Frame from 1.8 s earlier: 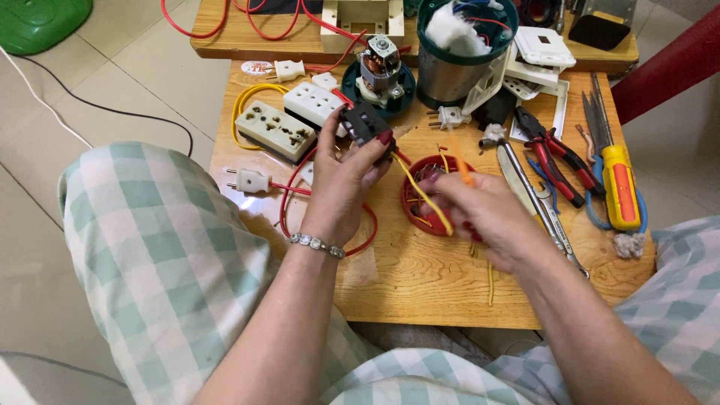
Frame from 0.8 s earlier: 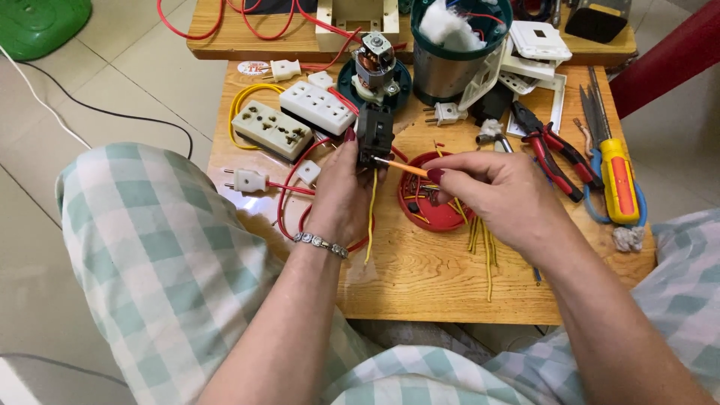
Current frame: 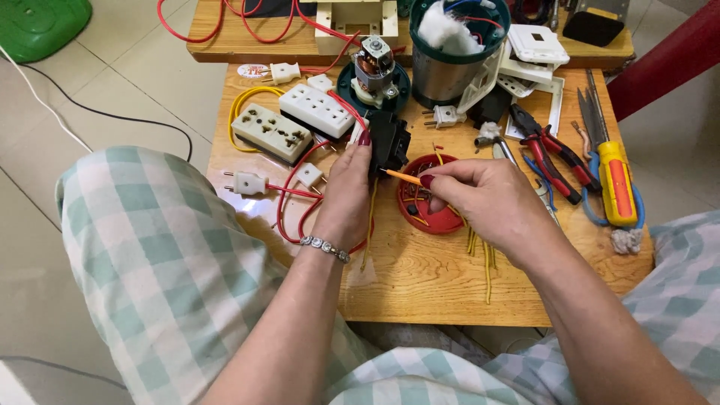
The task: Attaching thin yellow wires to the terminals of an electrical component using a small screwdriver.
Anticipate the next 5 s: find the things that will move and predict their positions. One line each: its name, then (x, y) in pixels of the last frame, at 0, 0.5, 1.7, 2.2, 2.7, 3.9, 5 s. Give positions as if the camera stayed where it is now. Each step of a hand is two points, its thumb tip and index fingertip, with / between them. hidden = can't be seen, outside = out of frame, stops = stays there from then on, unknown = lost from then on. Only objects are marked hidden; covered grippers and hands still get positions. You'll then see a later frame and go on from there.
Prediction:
black circuit breaker: (388, 142) (385, 142) (379, 142) (385, 143) (388, 145) (353, 133) (376, 143)
small orange screwdriver: (419, 181) (422, 200) (419, 191) (417, 189) (421, 186) (470, 161) (450, 172)
thin yellow wire: (369, 223) (360, 251) hidden hidden hidden (404, 194) hidden
thin yellow wire: (441, 161) (441, 161) (441, 161) (441, 161) (441, 161) (446, 163) (420, 180)
left hand: (363, 145)/(375, 142) (363, 134)/(371, 112) (356, 139)/(363, 116) (362, 136)/(369, 116) (375, 138)/(372, 119) (330, 132)/(348, 138) (360, 132)/(350, 137)
right hand: (438, 189)/(422, 184) (418, 185)/(400, 206) (416, 199)/(407, 182) (422, 200)/(414, 197) (443, 195)/(426, 201) (453, 179)/(457, 178) (437, 199)/(447, 214)

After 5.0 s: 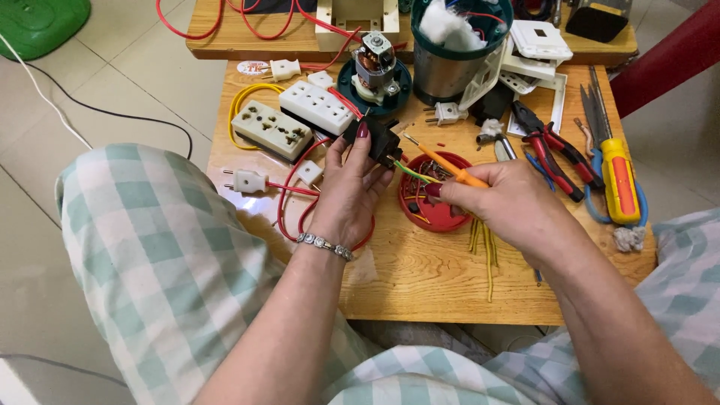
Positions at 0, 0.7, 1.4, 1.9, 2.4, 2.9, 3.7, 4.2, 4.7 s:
black circuit breaker: (377, 139) (374, 129) (377, 127) (377, 127) (377, 118) (383, 123) (349, 135) (345, 132) (328, 131)
small orange screwdriver: (452, 169) (439, 188) (442, 182) (453, 183) (435, 186) (435, 186) (410, 192) (402, 192) (379, 203)
thin yellow wire: hidden (451, 137) (451, 159) (452, 162) (450, 168) (447, 182) (422, 194) (421, 201) (397, 207)
thin yellow wire: (422, 177) (413, 184) (414, 177) (412, 178) (408, 177) (402, 176) (379, 193) (371, 195) (364, 203)
left hand: (361, 129)/(351, 134) (357, 140)/(349, 123) (364, 136)/(348, 109) (361, 127)/(347, 111) (362, 125)/(349, 103) (363, 127)/(376, 116) (301, 127)/(361, 132) (301, 130)/(368, 142) (290, 127)/(350, 146)
right hand: (439, 197)/(449, 212) (444, 205)/(441, 197) (441, 198)/(444, 206) (434, 197)/(433, 219) (427, 198)/(427, 210) (412, 203)/(412, 222) (391, 210)/(385, 212) (378, 209)/(375, 212) (366, 215)/(370, 221)

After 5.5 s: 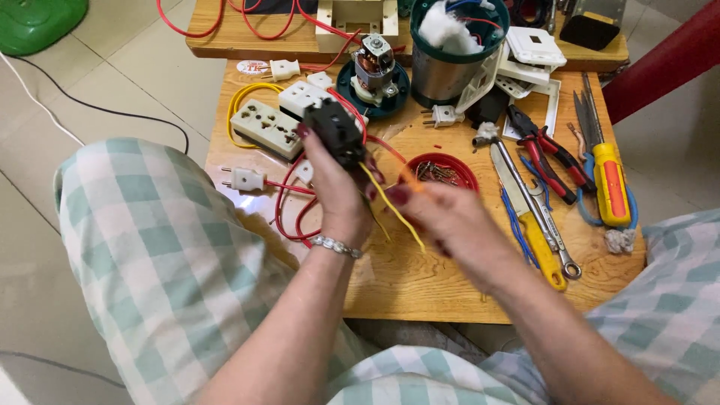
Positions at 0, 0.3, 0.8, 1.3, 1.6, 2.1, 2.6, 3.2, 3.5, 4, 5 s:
black circuit breaker: (335, 133) (343, 134) (351, 125) (350, 120) (352, 127) (354, 128) (379, 138) (393, 147) (399, 153) (404, 157) (407, 161)
small orange screwdriver: (413, 182) (409, 202) (416, 196) (420, 186) (412, 190) (427, 166) (437, 184) (438, 190) (435, 195) (437, 201) (447, 206)
thin yellow wire: (391, 206) (389, 197) (398, 199) (395, 196) (395, 201) (393, 209) (389, 225) (378, 243) (372, 252) (373, 253) (370, 258)
thin yellow wire: (376, 218) (377, 221) (382, 208) (379, 203) (377, 211) (372, 220) (371, 234) hidden hidden hidden hidden
left hand: (300, 126)/(355, 145) (304, 127)/(362, 147) (308, 114)/(368, 135) (306, 114)/(365, 134) (309, 119)/(366, 142) (313, 113)/(361, 145) (348, 123)/(383, 152) (369, 133)/(385, 157) (379, 142)/(386, 152) (390, 136)/(388, 166) (397, 140)/(388, 167)
right hand: (401, 197)/(400, 210) (380, 224)/(383, 218) (386, 217)/(390, 215) (382, 211)/(408, 193) (381, 218)/(403, 191) (444, 190)/(425, 172) (453, 197)/(441, 179) (450, 201)/(440, 188) (456, 201)/(443, 194) (459, 209)/(448, 213) (454, 222)/(437, 206)

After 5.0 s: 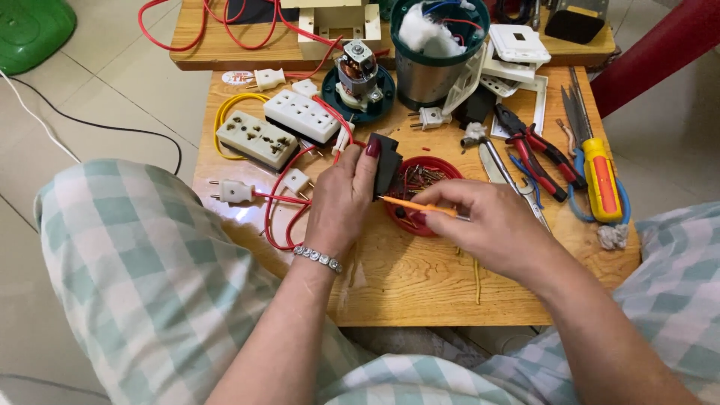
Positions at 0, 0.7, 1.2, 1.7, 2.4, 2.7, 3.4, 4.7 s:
black circuit breaker: (386, 165) (385, 169) (395, 170) (385, 171) (370, 155) (382, 161) (456, 155) (438, 162)
small orange screwdriver: (428, 208) (410, 211) (421, 212) (413, 207) (414, 190) (460, 145) (498, 164) (482, 158)
thin yellow wire: (353, 264) (349, 269) hidden hidden (376, 245) (394, 242) (423, 231) (383, 234)
thin yellow wire: hidden (341, 274) hidden hidden hidden (386, 237) (412, 226) (406, 193)
left hand: (373, 145)/(368, 172) (375, 148)/(370, 177) (386, 152)/(377, 177) (376, 147)/(371, 182) (344, 134)/(369, 165) (365, 141)/(410, 162) (437, 199)/(433, 187) (416, 207)/(413, 205)
right hand: (435, 224)/(418, 209) (420, 220)/(408, 216) (432, 212)/(412, 218) (433, 216)/(417, 209) (433, 202)/(414, 201) (440, 148)/(435, 150) (474, 126)/(470, 145) (458, 144)/(459, 154)

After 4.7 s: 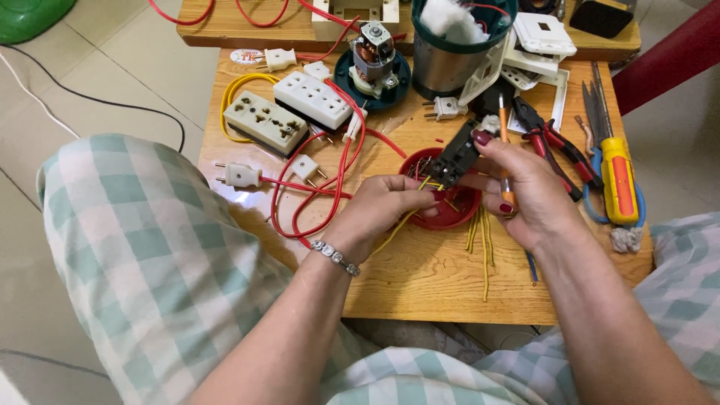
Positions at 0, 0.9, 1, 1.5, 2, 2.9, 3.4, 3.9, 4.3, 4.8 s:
black circuit breaker: (458, 154) (472, 139) (471, 143) (440, 154) (421, 160) (389, 136) (398, 141) (396, 138) (397, 146) (362, 129)
small orange screwdriver: (505, 152) (522, 146) (520, 149) (491, 156) (464, 150) (440, 177) (440, 181) (429, 185) (437, 186) (433, 175)
thin yellow wire: (397, 226) (417, 203) (415, 203) (389, 220) (380, 236) (372, 220) (370, 221) (362, 229) (359, 246) (397, 204)
thin yellow wire: (423, 185) (427, 169) (425, 169) (392, 193) (382, 209) (367, 213) (357, 245) (353, 246) (364, 230) (376, 212)
left hand: (434, 200)/(429, 198) (418, 186)/(421, 186) (414, 184)/(419, 183) (406, 132)/(425, 176) (408, 128)/(408, 185) (371, 116)/(387, 157) (380, 124)/(395, 163) (372, 122)/(396, 165) (373, 130)/(393, 169) (336, 122)/(371, 141)
right hand: (481, 136)/(480, 147) (505, 125)/(498, 131) (505, 130)/(501, 137) (467, 139)/(464, 146) (440, 147)/(438, 149) (463, 195)/(440, 174) (454, 197)/(443, 180) (446, 190)/(432, 183) (447, 193)/(432, 181) (419, 192)/(422, 197)

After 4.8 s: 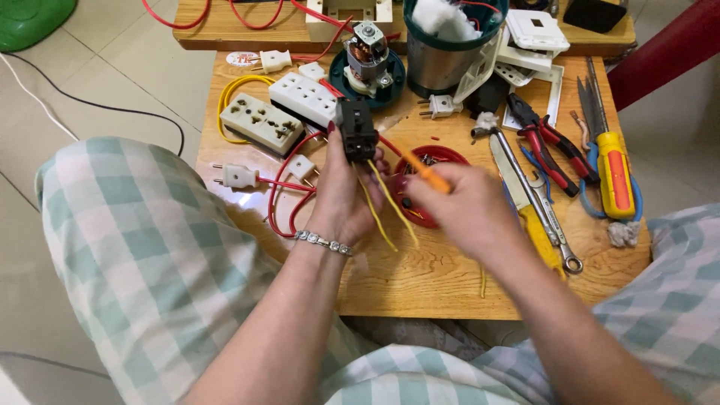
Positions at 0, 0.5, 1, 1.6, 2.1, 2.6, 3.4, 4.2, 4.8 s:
black circuit breaker: (357, 129) (362, 131) (361, 129) (368, 129) (368, 120) (374, 117) (364, 120) (388, 134) (401, 144)
small orange screwdriver: (428, 174) (411, 180) (412, 179) (412, 182) (415, 179) (413, 181) (427, 151) (460, 165) (446, 176)
thin yellow wire: (393, 204) (396, 208) (399, 207) (401, 212) (399, 207) (394, 207) (380, 210) (383, 221) (379, 223)
thin yellow wire: (372, 211) (381, 210) (385, 209) (386, 212) (380, 207) (379, 212) (366, 219) (366, 236) (360, 244)
left hand: (331, 123)/(365, 141) (332, 126)/(385, 151) (331, 129)/(380, 133) (345, 128)/(390, 140) (338, 115)/(380, 133) (342, 116)/(389, 141) (328, 115)/(382, 141) (361, 130)/(394, 159) (375, 139)/(383, 180)
right hand: (414, 191)/(417, 196) (388, 193)/(387, 203) (387, 195)/(393, 199) (388, 193)/(390, 200) (388, 189)/(395, 196) (384, 193)/(391, 200) (439, 174)/(437, 174) (469, 175)/(464, 162) (468, 172)/(465, 178)

